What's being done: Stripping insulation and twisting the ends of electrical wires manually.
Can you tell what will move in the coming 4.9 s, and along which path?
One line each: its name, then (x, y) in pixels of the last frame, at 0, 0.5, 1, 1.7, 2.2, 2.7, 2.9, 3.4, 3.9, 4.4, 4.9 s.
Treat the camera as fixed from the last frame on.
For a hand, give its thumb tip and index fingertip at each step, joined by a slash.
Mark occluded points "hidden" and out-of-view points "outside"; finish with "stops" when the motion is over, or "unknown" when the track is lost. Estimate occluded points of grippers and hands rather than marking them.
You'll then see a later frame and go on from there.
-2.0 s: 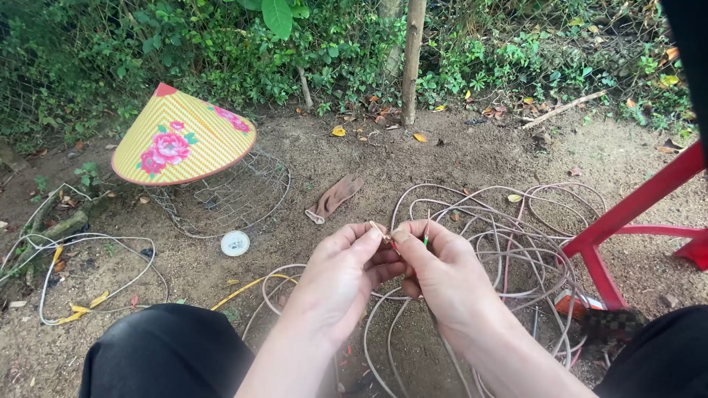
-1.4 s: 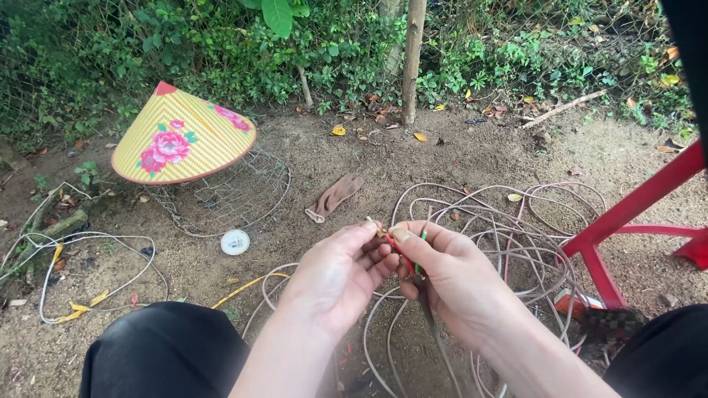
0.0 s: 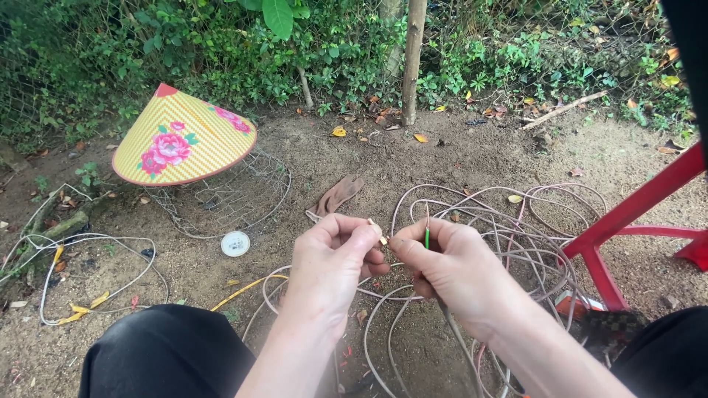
grey cable with red and green wires: (445, 310) (450, 322) (429, 239) (417, 295) (419, 296) (424, 291) (421, 289) (414, 292) (401, 304) (402, 293) (414, 293)
small brass plug pin: (377, 232) (388, 242) (382, 232) (384, 234) (388, 229) (391, 227) (383, 227) (385, 231) (379, 236) (374, 236) (381, 242)
left hand: (374, 233)/(374, 232) (379, 233)/(392, 230) (368, 219)/(381, 226) (372, 217)/(385, 232) (376, 213)/(385, 236) (380, 217)/(392, 241) (370, 215)/(380, 241) (374, 224)/(382, 243) (367, 225)/(375, 237) (366, 228)/(376, 225) (373, 237)/(382, 225)
right hand: (396, 246)/(396, 252) (399, 247)/(394, 256) (398, 239)/(396, 238) (404, 245)/(394, 250) (405, 244)/(401, 239) (408, 230)/(400, 237) (406, 226)/(391, 242) (400, 240)/(396, 239) (408, 247)/(395, 233) (417, 255)/(399, 254) (399, 251)/(395, 255)

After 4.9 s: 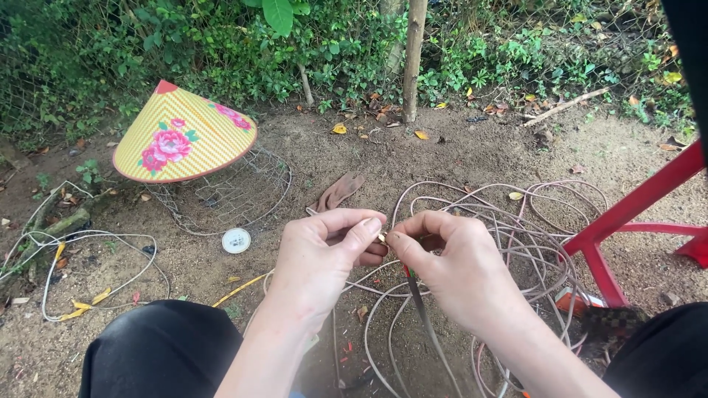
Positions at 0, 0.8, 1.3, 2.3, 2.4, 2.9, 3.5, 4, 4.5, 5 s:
grey cable with red and green wires: (414, 287) (424, 287) (422, 280) (418, 288) (422, 235) (418, 299) (442, 308) (442, 284) (428, 232) (427, 237)
small brass plug pin: (381, 237) (373, 226) (383, 225) (383, 227) (386, 224) (392, 230) (390, 226) (388, 223) (382, 220) (378, 221)
left hand: (373, 231)/(382, 219) (381, 234)/(382, 221) (364, 224)/(375, 218) (368, 222)/(375, 218) (370, 220)/(378, 222) (381, 243)/(396, 236) (374, 233)/(383, 245) (375, 226)/(383, 219) (377, 229)/(384, 236) (374, 228)/(379, 235)
right hand: (398, 246)/(395, 249) (401, 233)/(391, 234) (405, 227)/(387, 218) (403, 239)/(401, 230) (405, 240)/(406, 228) (404, 232)/(397, 243) (398, 242)/(395, 251) (401, 241)/(393, 250) (410, 240)/(400, 233) (406, 243)/(395, 233)

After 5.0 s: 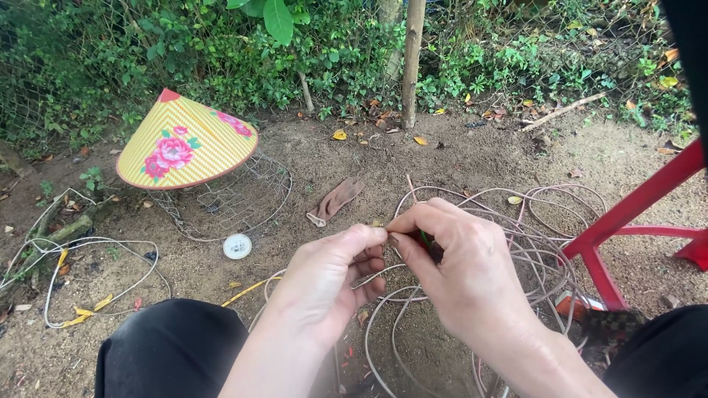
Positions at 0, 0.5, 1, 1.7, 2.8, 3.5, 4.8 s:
grey cable with red and green wires: (426, 241) (390, 236) (390, 239) (419, 237) (429, 248) (417, 289) (395, 296)
left hand: (374, 233)/(379, 240) (368, 237)/(377, 239) (372, 241)/(372, 227) (361, 233)/(363, 217) (371, 240)/(375, 220) (379, 247)/(385, 226) (385, 250)/(389, 240)
right hand: (406, 247)/(395, 237) (403, 240)/(394, 252) (402, 246)/(392, 258) (402, 246)/(387, 245) (402, 251)/(395, 253) (403, 243)/(385, 233) (407, 243)/(394, 233)

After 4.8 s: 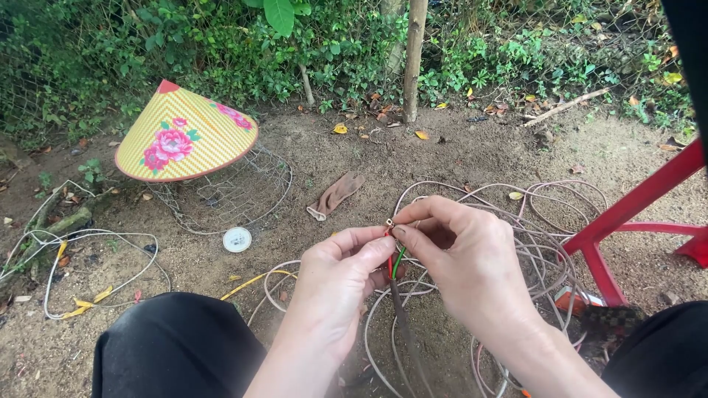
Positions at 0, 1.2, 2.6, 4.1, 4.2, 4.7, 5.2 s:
grey cable with red and green wires: (395, 292) (390, 302) (412, 294) (399, 308) (402, 307) (408, 301) (414, 300)
left hand: (385, 246)/(389, 235) (367, 229)/(385, 230) (365, 229)/(383, 226) (374, 234)/(393, 233) (371, 234)/(386, 228) (378, 234)/(381, 226) (381, 237)/(386, 231)
right hand: (407, 238)/(395, 229) (398, 242)/(398, 249) (394, 243)/(386, 247) (399, 236)/(394, 246) (407, 235)/(396, 234) (402, 245)/(391, 249) (400, 250)/(388, 249)

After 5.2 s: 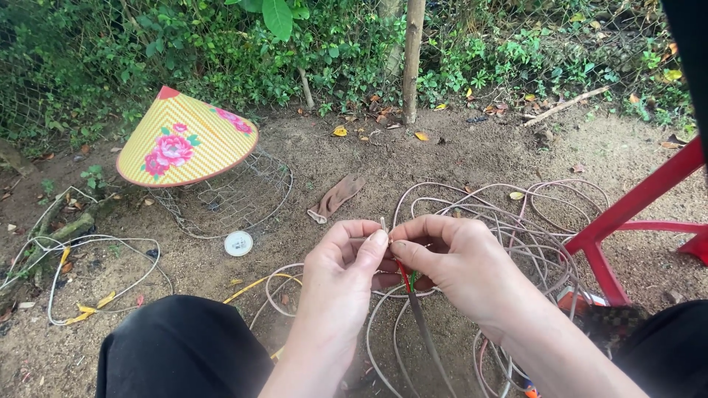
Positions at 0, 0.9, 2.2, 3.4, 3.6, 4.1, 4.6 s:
grey cable with red and green wires: (414, 301) (426, 313) (399, 312) (401, 312) (390, 301) (391, 303) (388, 307)
left hand: (380, 238)/(385, 232) (398, 247)/(406, 246) (384, 248)/(392, 246) (376, 247)/(380, 243) (375, 235)/(380, 229) (379, 233)/(383, 226) (369, 233)/(383, 235)
right hand: (400, 250)/(387, 250) (414, 239)/(395, 248) (409, 252)/(395, 245) (403, 258)/(405, 253) (402, 244)/(402, 237) (412, 237)/(413, 232) (431, 195)/(416, 173)

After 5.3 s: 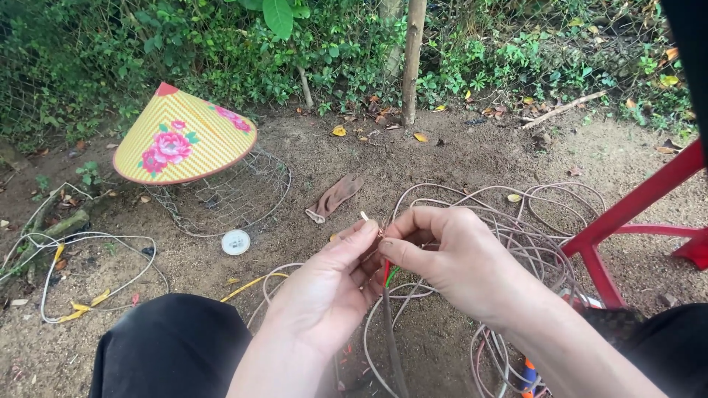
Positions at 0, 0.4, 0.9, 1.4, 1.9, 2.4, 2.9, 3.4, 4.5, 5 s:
grey cable with red and green wires: (386, 298) (389, 291) (400, 300) (397, 302) (392, 306) (383, 307) (373, 307) (375, 299) (392, 307) (394, 311)
small brass plug pin: (368, 221) (370, 221) (379, 224) (379, 224) (389, 226) (378, 227) (366, 227) (360, 227) (395, 227) (389, 242)
left hand: (365, 230)/(370, 224) (364, 225)/(369, 221) (377, 233)/(381, 227) (377, 234)/(381, 231) (390, 247)/(390, 228) (378, 245)/(379, 229) (366, 241)/(372, 229) (357, 233)/(367, 237) (392, 247)/(393, 231) (390, 265)/(393, 241)
right hand: (388, 252)/(384, 258) (392, 247)/(387, 242) (412, 239)/(397, 225) (415, 238)/(412, 236) (410, 237)/(405, 249) (408, 246)/(416, 256) (401, 238)/(396, 266) (393, 253)/(397, 243) (409, 250)/(406, 257) (408, 261)/(405, 271)

